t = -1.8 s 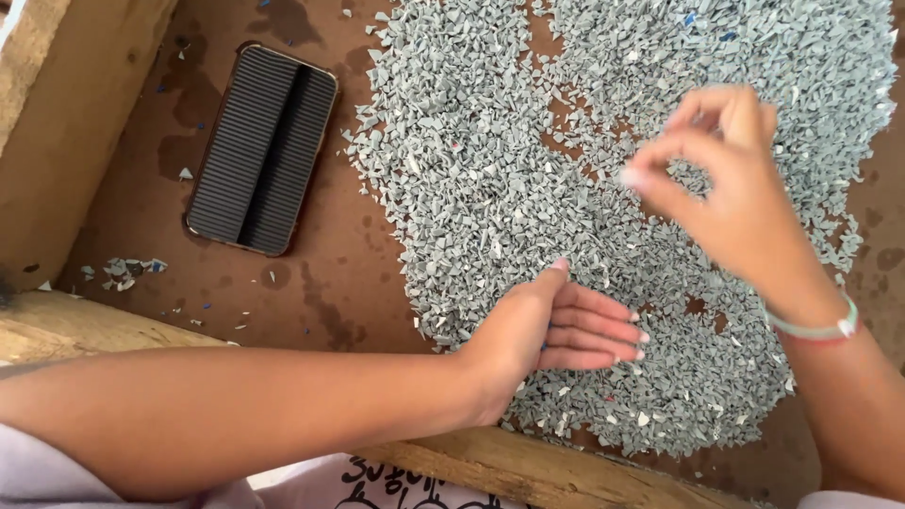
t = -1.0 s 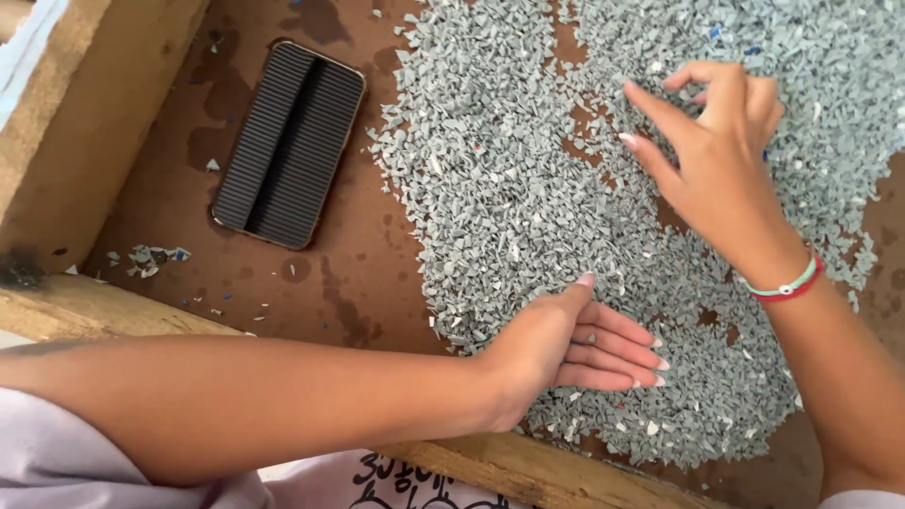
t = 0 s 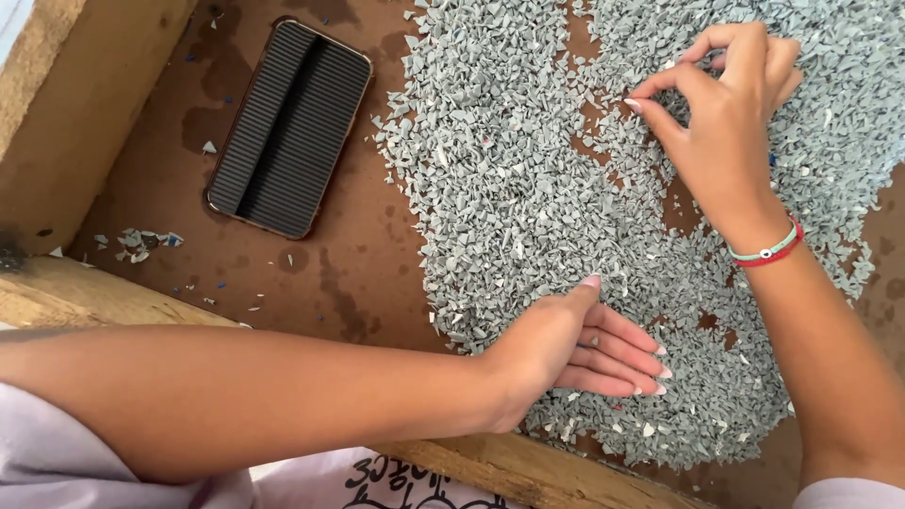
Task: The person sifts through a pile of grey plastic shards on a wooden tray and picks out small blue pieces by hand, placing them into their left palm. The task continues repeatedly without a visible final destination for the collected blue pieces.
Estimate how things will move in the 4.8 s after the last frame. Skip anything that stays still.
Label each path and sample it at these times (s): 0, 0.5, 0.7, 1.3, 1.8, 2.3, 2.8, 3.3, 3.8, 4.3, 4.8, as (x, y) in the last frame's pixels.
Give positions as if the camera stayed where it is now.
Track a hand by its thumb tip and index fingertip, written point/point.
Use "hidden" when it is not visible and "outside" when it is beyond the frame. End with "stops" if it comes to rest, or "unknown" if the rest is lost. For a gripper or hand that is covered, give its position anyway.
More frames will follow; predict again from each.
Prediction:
left hand: (598, 274)/(656, 353) (584, 264)/(650, 343) (586, 276)/(644, 349) (605, 293)/(659, 370) (605, 289)/(658, 366) (606, 288)/(660, 367) (608, 288)/(660, 367) (608, 288)/(661, 366) (599, 285)/(655, 361) (604, 301)/(644, 364) (617, 299)/(662, 374)
right hand: (627, 94)/(642, 92) (644, 208)/(670, 197) (640, 369)/(641, 356) (654, 201)/(675, 133) (658, 197)/(668, 146) (643, 201)/(644, 151) (642, 210)/(642, 163) (638, 149)/(656, 137) (661, 213)/(677, 209) (609, 374)/(632, 364) (713, 158)/(739, 158)

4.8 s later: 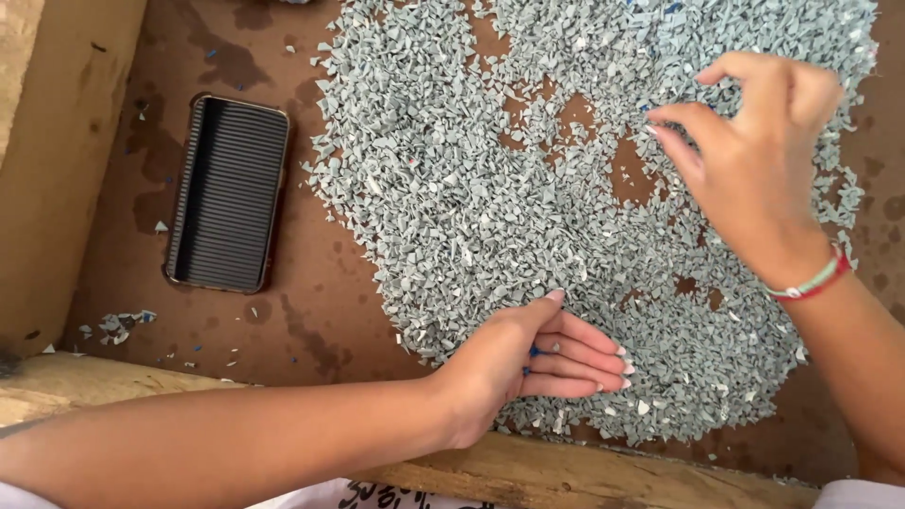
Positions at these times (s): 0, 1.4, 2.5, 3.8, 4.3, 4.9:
left hand: (560, 287)/(617, 354) (560, 292)/(603, 335) (563, 287)/(613, 344) (566, 288)/(616, 349) stops
right hand: (640, 123)/(663, 118) (568, 351)/(593, 337) (567, 268)/(540, 162) (619, 196)/(616, 115) (604, 220)/(602, 130) (620, 155)/(629, 126)

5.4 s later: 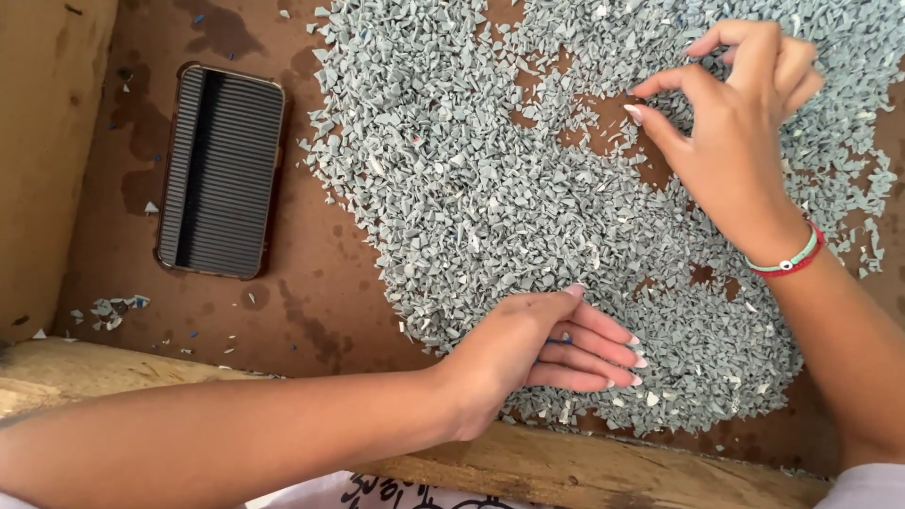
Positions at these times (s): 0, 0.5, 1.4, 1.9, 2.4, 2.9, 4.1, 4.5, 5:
bunch of small blue plastic pieces: (563, 339) (563, 338) (542, 340) (545, 345) (546, 344) (547, 347) (545, 342) (538, 336) (540, 330)
left hand: (580, 278)/(630, 345) (581, 276)/(631, 342) (570, 284)/(624, 330) (578, 290)/(630, 336) (583, 288)/(634, 346) (582, 292)/(632, 350) (578, 285)/(631, 345) (553, 265)/(614, 320) (550, 254)/(627, 325)
right hand: (626, 100)/(646, 95) (618, 104)/(639, 95) (577, 379)/(629, 368) (570, 395)/(626, 358) (569, 193)/(538, 82) (623, 287)/(570, 171) (615, 105)/(641, 100) (572, 377)/(592, 331) (572, 146)/(596, 134)

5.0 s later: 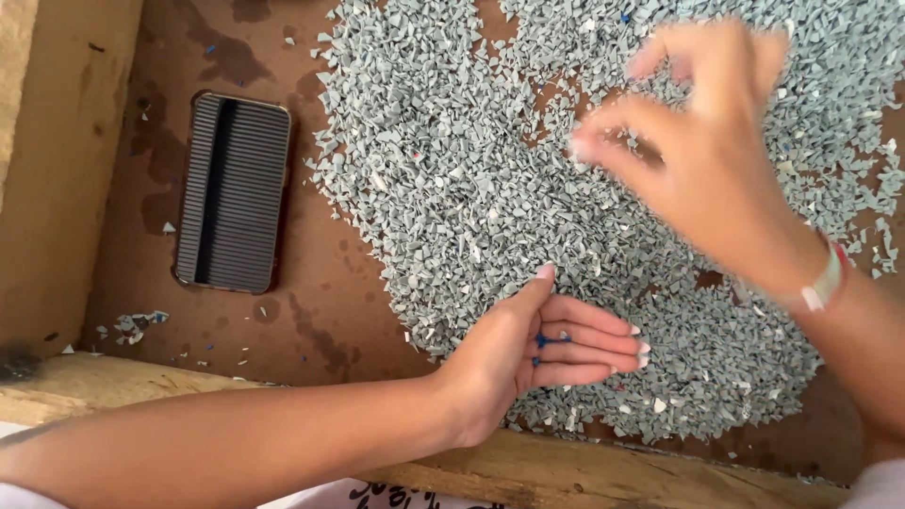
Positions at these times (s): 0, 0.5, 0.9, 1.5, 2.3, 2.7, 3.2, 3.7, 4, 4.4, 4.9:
bunch of small blue plastic pieces: (543, 341) (544, 343) (542, 342) (540, 344) (548, 355) (546, 360) (542, 354) (544, 354) stops
left hand: (551, 265)/(629, 334) (556, 266)/(629, 349) (554, 263)/(628, 348) (546, 268)/(621, 333) (572, 289)/(616, 371) (574, 293)/(618, 389) (561, 283)/(621, 372) (558, 294)/(617, 342) (558, 292)/(615, 344) (560, 293)/(612, 344) (564, 285)/(630, 351)
right hand: (567, 161)/(592, 148) (551, 86)/(556, 75) (549, 82)/(565, 80) (603, 345)/(605, 312) (601, 155)/(609, 141) (590, 151)/(604, 135) (590, 165)/(610, 150) (569, 367)/(585, 361) (573, 369)/(586, 352) (574, 398)/(552, 380) (619, 168)/(633, 92)

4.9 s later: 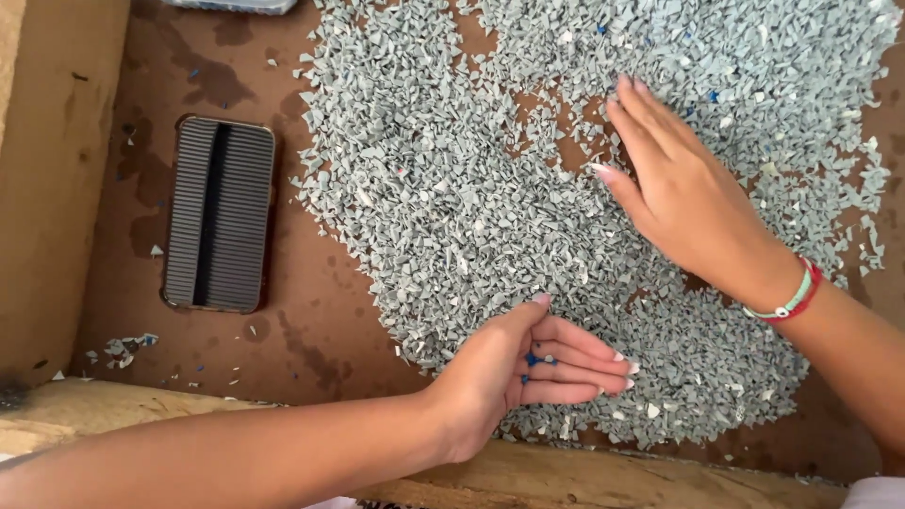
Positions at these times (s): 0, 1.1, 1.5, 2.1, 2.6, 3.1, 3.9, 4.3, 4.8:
right hand: (597, 174)/(608, 98) (619, 95)/(636, 89) (609, 98)/(632, 93) (618, 108)/(634, 94) (619, 102)/(633, 98) (621, 110)/(638, 107) (618, 98)/(633, 98) (588, 302)/(609, 302) (568, 386)/(598, 376)

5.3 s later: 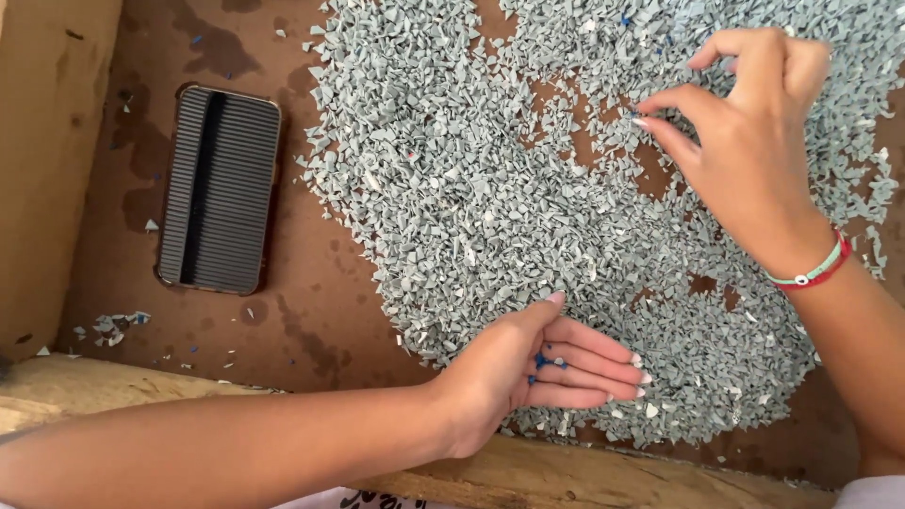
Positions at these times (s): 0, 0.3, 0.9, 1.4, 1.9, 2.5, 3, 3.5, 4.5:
right hand: (632, 118)/(655, 103) (629, 116)/(653, 109) (634, 103)/(647, 102) (630, 111)/(649, 103) (659, 179)/(678, 165) (632, 113)/(646, 100) (635, 108)/(651, 102) (632, 105)/(649, 98) (627, 111)/(643, 100)

